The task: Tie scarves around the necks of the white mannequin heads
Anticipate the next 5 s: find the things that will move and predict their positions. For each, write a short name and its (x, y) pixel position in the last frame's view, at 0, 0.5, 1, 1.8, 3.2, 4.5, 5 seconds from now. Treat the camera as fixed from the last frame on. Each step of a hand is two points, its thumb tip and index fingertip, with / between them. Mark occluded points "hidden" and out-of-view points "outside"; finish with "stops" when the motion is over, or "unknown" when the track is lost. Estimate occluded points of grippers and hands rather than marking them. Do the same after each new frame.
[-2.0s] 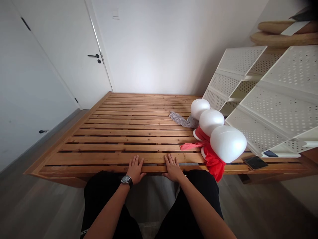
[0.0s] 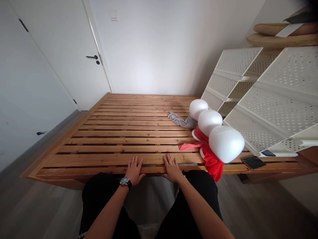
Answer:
white mannequin head: (225, 144) (225, 144) (225, 144) (225, 144) (225, 144) (167, 138) (159, 141)
bright red scarf: (213, 164) (213, 164) (213, 164) (213, 164) (213, 164) (165, 159) (159, 163)

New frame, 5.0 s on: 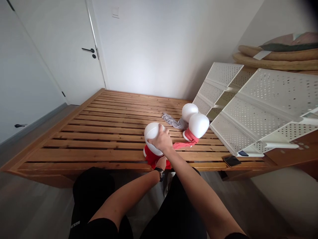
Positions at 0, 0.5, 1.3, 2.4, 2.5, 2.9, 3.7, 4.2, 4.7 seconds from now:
white mannequin head: (154, 137) (154, 138) (164, 130) (122, 109) (118, 106) (114, 106) stops
white mannequin head: (198, 125) (198, 125) (198, 125) (198, 125) (198, 125) (198, 125) (204, 117) (156, 135) (155, 135)
bright red scarf: (153, 158) (151, 158) (142, 147) (145, 154) stops
coral pink scarf: (190, 139) (190, 139) (190, 139) (190, 139) (190, 139) (190, 139) (194, 132) (154, 153) (151, 152)
right hand: (148, 140)/(160, 125) (148, 141)/(160, 125) (160, 130)/(173, 115) (164, 137)/(168, 127) (170, 138)/(175, 128) (195, 120)/(213, 113) (199, 114)/(217, 106) (152, 134)/(164, 122) (150, 135)/(162, 122)

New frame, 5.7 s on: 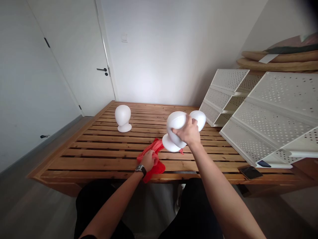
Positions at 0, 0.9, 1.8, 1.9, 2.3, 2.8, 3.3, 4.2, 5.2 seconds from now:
white mannequin head: (176, 130) (134, 134) (115, 129) stops
white mannequin head: (199, 120) (199, 120) (198, 121) (196, 121) (198, 122) (203, 117) (176, 139) (170, 141) (170, 142)
gray scarf: (184, 130) (184, 130) (184, 130) (184, 130) (184, 130) (188, 128) (173, 155) (171, 160) (172, 161)
left hand: (154, 158)/(156, 153) (140, 147)/(127, 140) (121, 140)/(115, 138) (121, 140)/(115, 138) (121, 140)/(115, 138) (121, 160)/(113, 153) (165, 169)/(167, 161) (165, 173)/(166, 173) (177, 174)/(176, 171)
right hand: (173, 130)/(188, 115) (148, 137)/(163, 123) (192, 118)/(204, 113) (191, 119)/(202, 115) (191, 118)/(204, 113) (196, 114)/(210, 107) (172, 140)/(184, 127) (165, 142)/(176, 129) (167, 142)/(177, 129)

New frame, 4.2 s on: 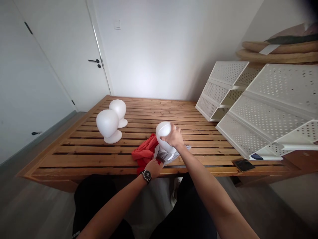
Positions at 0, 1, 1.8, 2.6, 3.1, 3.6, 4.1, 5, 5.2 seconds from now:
white mannequin head: (165, 136) (166, 137) (169, 134) (178, 133) (194, 124) (201, 120) (196, 117) (110, 140) (95, 144)
gray scarf: (166, 155) (168, 156) (172, 156) (160, 160) (159, 151) (156, 152) (153, 153) (146, 153) (146, 153)
left hand: (161, 168)/(162, 168) (173, 169)/(172, 166) (169, 164)/(169, 158) (145, 164)/(148, 162) (144, 154)/(144, 153) unknown
right hand: (161, 138)/(171, 124) (162, 138)/(172, 124) (166, 137)/(173, 120) (180, 130)/(187, 116) (207, 119)/(207, 112) (212, 114)/(218, 108) (203, 115)/(215, 101) (145, 146)/(152, 134) (159, 153)/(161, 146)

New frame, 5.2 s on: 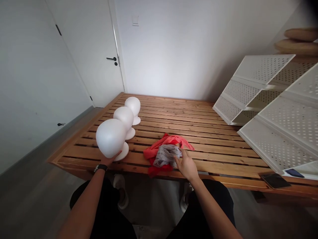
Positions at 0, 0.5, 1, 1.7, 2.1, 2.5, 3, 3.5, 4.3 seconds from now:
gray scarf: (167, 155) (167, 155) (178, 155) (174, 152) (171, 145) (178, 136) (171, 145) stops
left hand: (120, 152)/(111, 145) (120, 157)/(111, 154) (172, 157)/(173, 146) (159, 135)/(160, 140) (151, 116)/(153, 123) (167, 151)/(158, 149) (149, 169)/(149, 160) (147, 175)/(148, 160) (148, 175)/(149, 161)
right hand: (175, 155)/(177, 147) (180, 162)/(177, 152) (179, 154)/(177, 152) (194, 139)/(198, 143) (197, 124)/(195, 125) (179, 144)/(180, 145) (189, 171)/(189, 163) (178, 180)/(178, 162) (178, 180)/(179, 162)

